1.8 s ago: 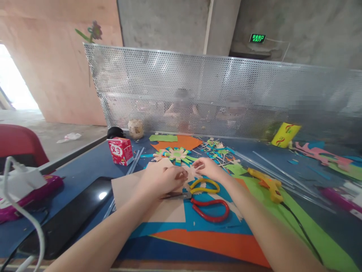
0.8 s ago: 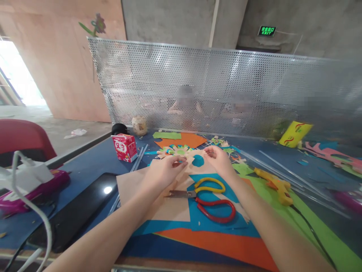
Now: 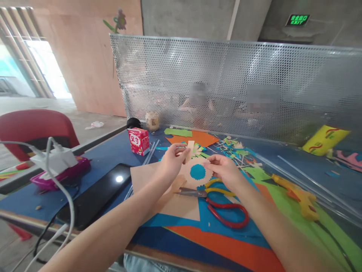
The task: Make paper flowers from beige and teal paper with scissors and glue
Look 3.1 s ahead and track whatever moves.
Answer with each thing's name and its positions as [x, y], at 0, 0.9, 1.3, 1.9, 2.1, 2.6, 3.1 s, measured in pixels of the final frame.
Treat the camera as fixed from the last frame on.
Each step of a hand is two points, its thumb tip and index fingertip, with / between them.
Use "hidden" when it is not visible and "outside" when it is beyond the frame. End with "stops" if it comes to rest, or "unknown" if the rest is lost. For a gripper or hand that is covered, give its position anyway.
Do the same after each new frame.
beige serrated paper disc with teal center: [198, 172] [200, 167] [197, 164] [199, 166] stops
left hand: [190, 148]/[186, 147] [198, 153]/[192, 148] stops
right hand: [202, 163]/[206, 162] [205, 158]/[210, 160] [198, 166]/[201, 160] [197, 168]/[199, 161] [197, 171]/[198, 163] [197, 169]/[198, 164] [197, 174]/[197, 165]

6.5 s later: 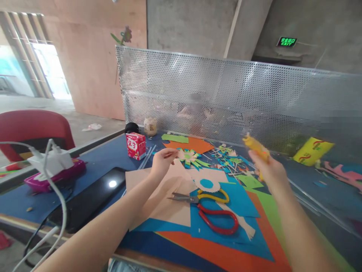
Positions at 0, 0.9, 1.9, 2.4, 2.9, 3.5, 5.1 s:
yellow hot glue gun: hidden [212, 161] [216, 159] [244, 160] [255, 179] [269, 191] [269, 191]
left hand: [178, 152]/[179, 154] [184, 158]/[185, 160] [185, 158]/[184, 161] [189, 160]/[185, 163] [190, 161]/[187, 164] [191, 159]/[186, 160] unknown

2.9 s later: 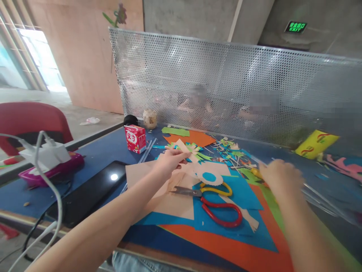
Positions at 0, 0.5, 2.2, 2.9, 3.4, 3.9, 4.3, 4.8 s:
beige serrated paper disc with teal center: [209, 177] [210, 178] hidden [217, 172] [204, 179] [204, 179] [204, 176] [202, 175]
short beige paper strip: [184, 148] [183, 146] hidden [198, 135] [185, 152] [174, 145] [182, 151] [189, 152]
yellow hot glue gun: [258, 172] [272, 184] stops
right hand: [252, 162]/[260, 171] [215, 176]/[226, 182] unknown

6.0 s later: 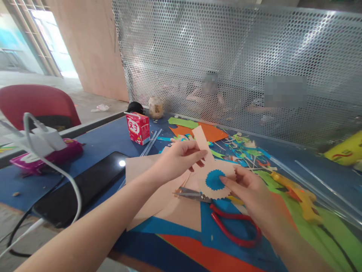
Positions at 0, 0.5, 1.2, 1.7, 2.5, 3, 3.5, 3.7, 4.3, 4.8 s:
short beige paper strip: [202, 143] [201, 143] [200, 145] [201, 148] [204, 152] [206, 154] [208, 155] [211, 147] [222, 146] [212, 150]
left hand: [207, 151]/[206, 160] [207, 152]/[205, 162] [210, 160]/[207, 162] [210, 161]/[207, 165] [213, 169]/[210, 166] unknown
right hand: [219, 175]/[219, 171] [219, 175]/[219, 175] [218, 175]/[219, 177] [218, 176]/[218, 176] [217, 177]/[214, 175] [218, 176]/[215, 173] [219, 175]/[217, 173] [222, 172]/[220, 172] [226, 169]/[224, 170] [223, 173]/[220, 171]

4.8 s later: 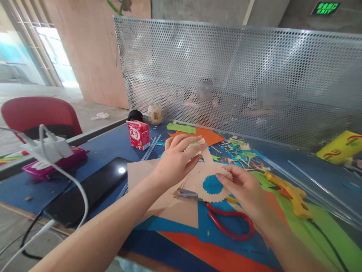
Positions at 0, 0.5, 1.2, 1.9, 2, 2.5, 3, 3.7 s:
short beige paper strip: [206, 153] [210, 162] [211, 164] stops
left hand: [199, 155]/[208, 147] [203, 161]/[207, 162] [206, 165]/[205, 169] [208, 159]/[208, 164] [208, 160]/[206, 168] [213, 170]/[205, 175] [211, 174]/[206, 169] [213, 174]/[208, 174]
right hand: [217, 173]/[215, 172] [217, 173]/[215, 171] [219, 172]/[217, 171] [219, 171]/[221, 166] [218, 171]/[220, 169] stops

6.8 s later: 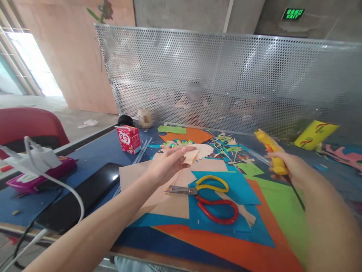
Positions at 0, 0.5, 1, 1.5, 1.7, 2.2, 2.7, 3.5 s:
beige serrated paper disc with teal center: [200, 152] [202, 155] [199, 158] [199, 158] [199, 158] [198, 157] [196, 157] [192, 150]
yellow hot glue gun: hidden [251, 138] [238, 146] [234, 147] [234, 147] [235, 146] [235, 147] [239, 144]
left hand: [188, 149]/[195, 149] [193, 157]/[197, 152] [194, 156]/[198, 154] [193, 156]/[197, 154] [193, 156]/[198, 155] [192, 155]/[196, 155] [194, 157]/[195, 150] [195, 167]/[194, 148]

